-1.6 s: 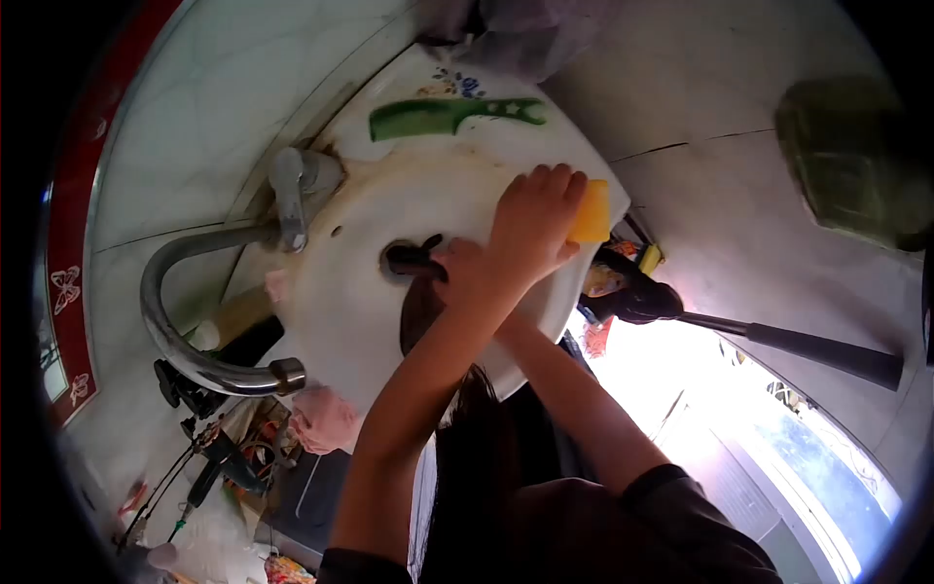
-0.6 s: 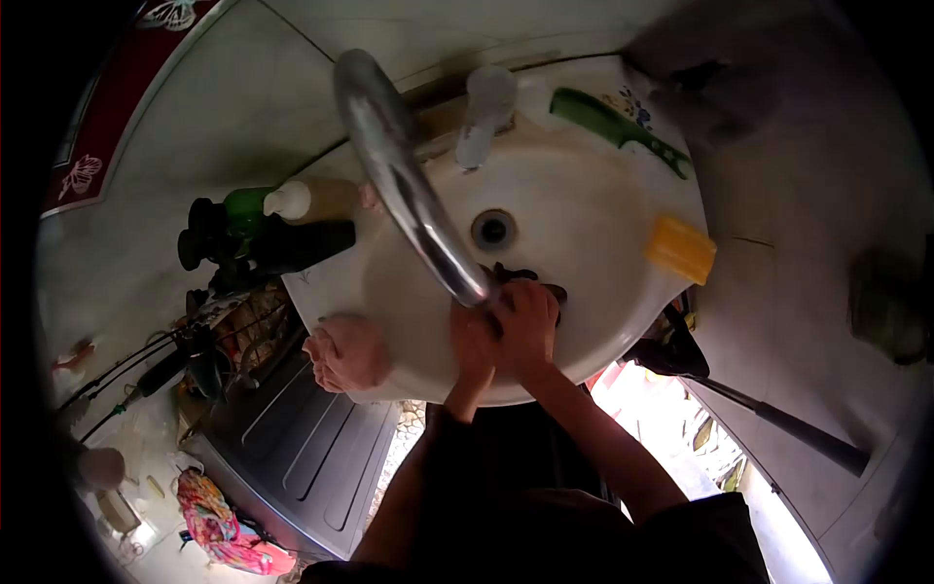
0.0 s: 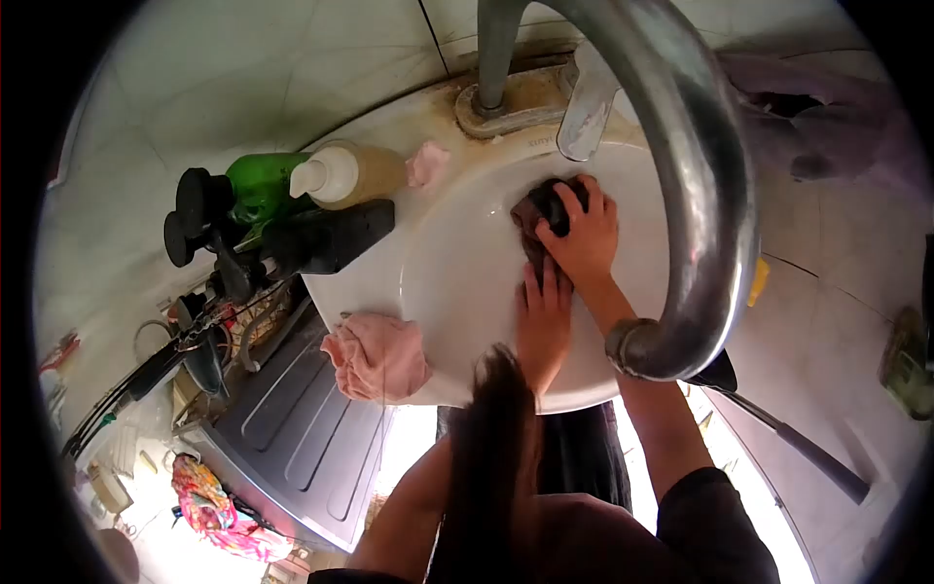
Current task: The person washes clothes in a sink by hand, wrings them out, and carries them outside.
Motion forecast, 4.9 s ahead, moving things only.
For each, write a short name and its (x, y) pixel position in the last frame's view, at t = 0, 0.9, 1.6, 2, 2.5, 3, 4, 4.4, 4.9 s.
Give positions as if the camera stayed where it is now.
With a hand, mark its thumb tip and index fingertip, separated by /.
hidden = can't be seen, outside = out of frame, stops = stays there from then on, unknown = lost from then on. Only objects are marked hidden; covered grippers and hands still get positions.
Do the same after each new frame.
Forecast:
dark brown and gray garment: (549, 219) (564, 229) (581, 255) (513, 290) (570, 247) (549, 259) (539, 269) (550, 289) (542, 264)
left hand: (564, 305)/(559, 269) (540, 262)/(532, 246) (546, 265)/(559, 258) (517, 252)/(549, 240) (521, 255)/(540, 244) (568, 268)/(592, 260) (559, 287)/(549, 279) (538, 332)/(545, 307) (535, 270)/(575, 257)
right hand: (547, 219)/(557, 193) (590, 225)/(591, 197) (608, 224)/(625, 209) (511, 322)/(514, 296) (612, 215)/(633, 201) (589, 285)/(605, 264) (564, 252)/(559, 214) (533, 257)/(522, 235) (578, 281)/(590, 260)

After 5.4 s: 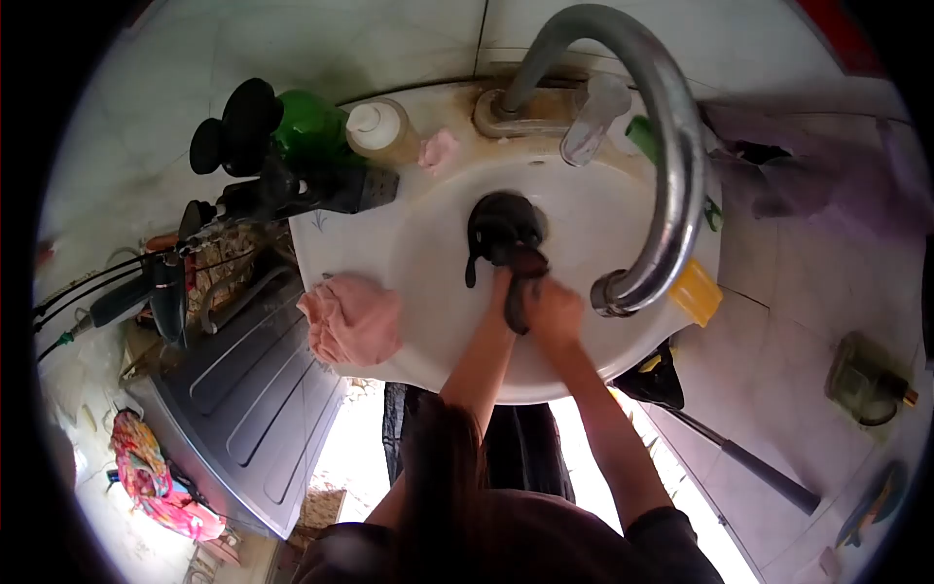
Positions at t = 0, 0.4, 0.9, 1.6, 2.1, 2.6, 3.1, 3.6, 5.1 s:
dark brown and gray garment: (511, 251) (523, 262) (517, 265) (544, 275) (550, 285) (558, 298) (535, 302) (535, 279) (539, 292)
left hand: (522, 258)/(543, 255) (526, 270)/(513, 258) (556, 304)/(563, 287) (526, 265)/(504, 244) (544, 258)/(552, 259) (549, 272)/(558, 279) (547, 269)/(553, 282) (533, 248)/(536, 267) (548, 338)/(560, 312)
right hand: (542, 279)/(547, 280) (578, 249)/(584, 233) (565, 245)/(540, 241) (543, 281)/(548, 270) (552, 293)/(566, 266) (560, 300)/(555, 270) (513, 310)/(525, 278) (543, 268)/(547, 259) (580, 261)/(581, 243)

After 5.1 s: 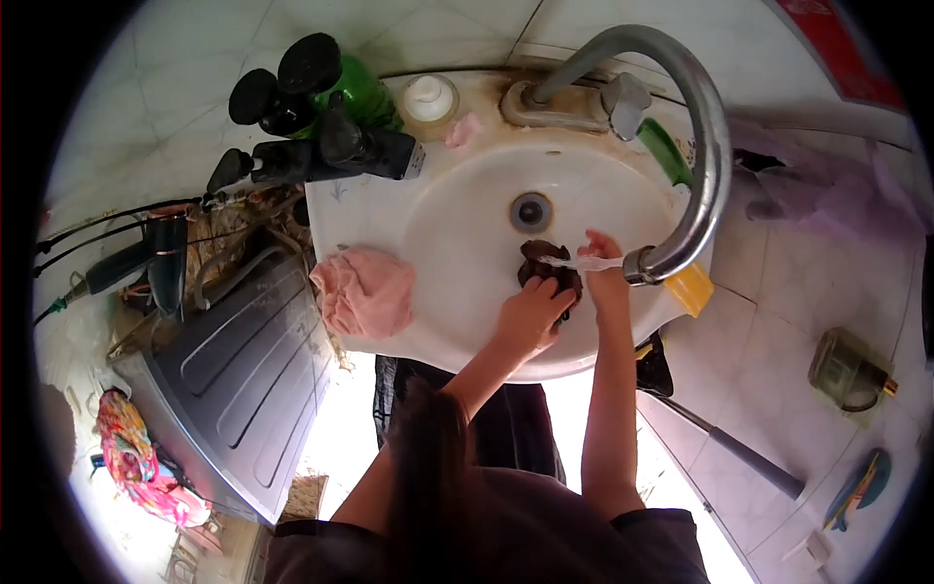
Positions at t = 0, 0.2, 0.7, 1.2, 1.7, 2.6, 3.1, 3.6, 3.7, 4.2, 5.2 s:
dark brown and gray garment: (547, 274) (540, 276) (532, 235) (555, 217) (548, 208) (542, 262) (552, 250) (555, 244) (501, 236) (557, 263) (564, 259)
left hand: (553, 319)/(567, 294) (562, 332)/(579, 318) (550, 276)/(551, 245) (577, 239)/(577, 201) (625, 237)/(620, 222) (618, 342)/(628, 328) (535, 300)/(533, 254) (568, 255)/(576, 217) (561, 248)/(571, 208) (560, 313)/(574, 261) (565, 264)/(561, 245)
right hand: (587, 247)/(588, 231) (583, 273)/(565, 269) (583, 217)/(585, 194) (607, 201)/(596, 196) (638, 230)/(642, 217) (559, 255)/(553, 239) (619, 256)/(600, 231) (639, 281)/(656, 264) (613, 293)/(625, 281) (574, 236)/(540, 220) (579, 234)/(544, 232)

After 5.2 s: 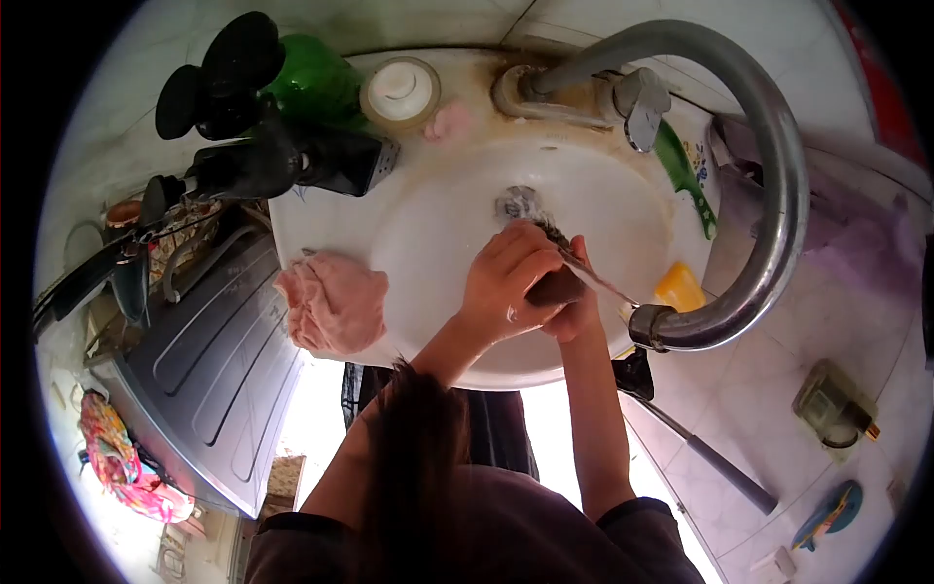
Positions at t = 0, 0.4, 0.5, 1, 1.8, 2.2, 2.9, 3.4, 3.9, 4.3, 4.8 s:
dark brown and gray garment: (555, 274) (549, 238) (537, 235) (495, 268) (605, 302) (623, 292) (572, 278) (596, 295) (555, 252) (587, 280) (530, 247)
left hand: (556, 284)/(554, 265) (524, 296)/(552, 264) (514, 291)/(535, 257) (471, 309)/(452, 280) (592, 327)/(586, 246) (575, 318)/(572, 253) (534, 281)/(545, 271) (576, 284)/(585, 264) (565, 298)/(575, 255) (564, 344)/(547, 259) (555, 287)/(561, 250)
right hand: (573, 243)/(534, 238) (585, 249)/(550, 223) (585, 246)/(552, 224) (539, 249)/(513, 236) (644, 380)/(643, 292) (665, 362)/(680, 279) (663, 298)/(663, 274) (674, 335)/(688, 289) (604, 268)/(595, 249) (646, 323)/(648, 286) (641, 275)/(618, 262)

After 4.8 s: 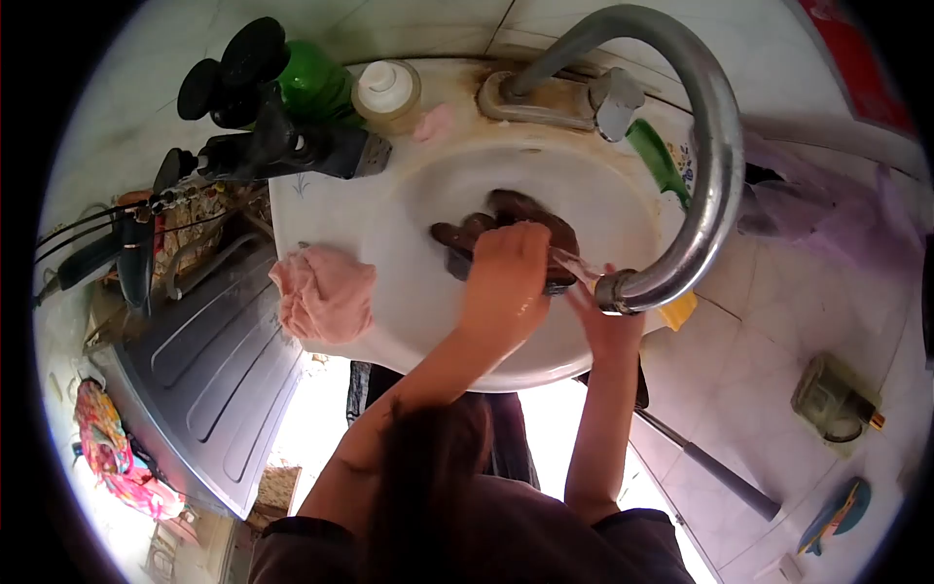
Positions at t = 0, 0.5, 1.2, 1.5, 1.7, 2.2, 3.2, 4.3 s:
dark brown and gray garment: (511, 239) (525, 281) (534, 310) (514, 297) (519, 283) (506, 226) (503, 242) (539, 281)
left hand: (536, 279)/(541, 241) (551, 358)/(567, 334) (461, 258)/(509, 273) (456, 238)/(510, 224) (505, 237)/(528, 219) (536, 230)/(527, 213) (502, 238)/(483, 216) (560, 271)/(554, 271)
right hand: (626, 272)/(604, 261) (560, 254)/(501, 248) (553, 265)/(519, 253) (562, 307)/(474, 290) (588, 332)/(506, 293) (492, 283)/(523, 254) (532, 267)/(534, 242) (492, 363)/(498, 359)

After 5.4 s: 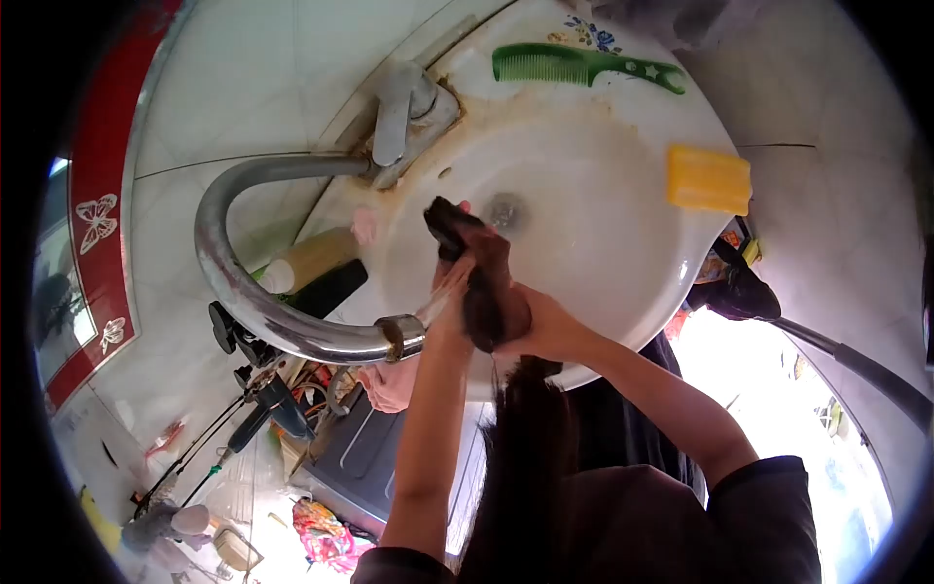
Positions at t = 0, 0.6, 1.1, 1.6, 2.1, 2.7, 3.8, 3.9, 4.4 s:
dark brown and gray garment: (483, 277) (475, 282) (481, 300) (457, 295) (457, 279) (457, 267) (477, 267) (468, 257) (435, 239)
left hand: (463, 246)/(470, 221) (480, 254)/(463, 207) (446, 291)/(486, 222) (459, 282)/(430, 253) (455, 305)/(439, 284) (419, 254)/(431, 247) (488, 235)/(494, 241) (481, 221)/(490, 239) (434, 226)/(430, 214)
right hand: (494, 354)/(492, 294) (494, 312)/(500, 232) (484, 323)/(480, 302) (484, 257)/(439, 295) (461, 232)/(429, 279) (458, 235)/(466, 235) (448, 335)/(457, 335) (452, 331)/(462, 330) (475, 333)/(444, 289)

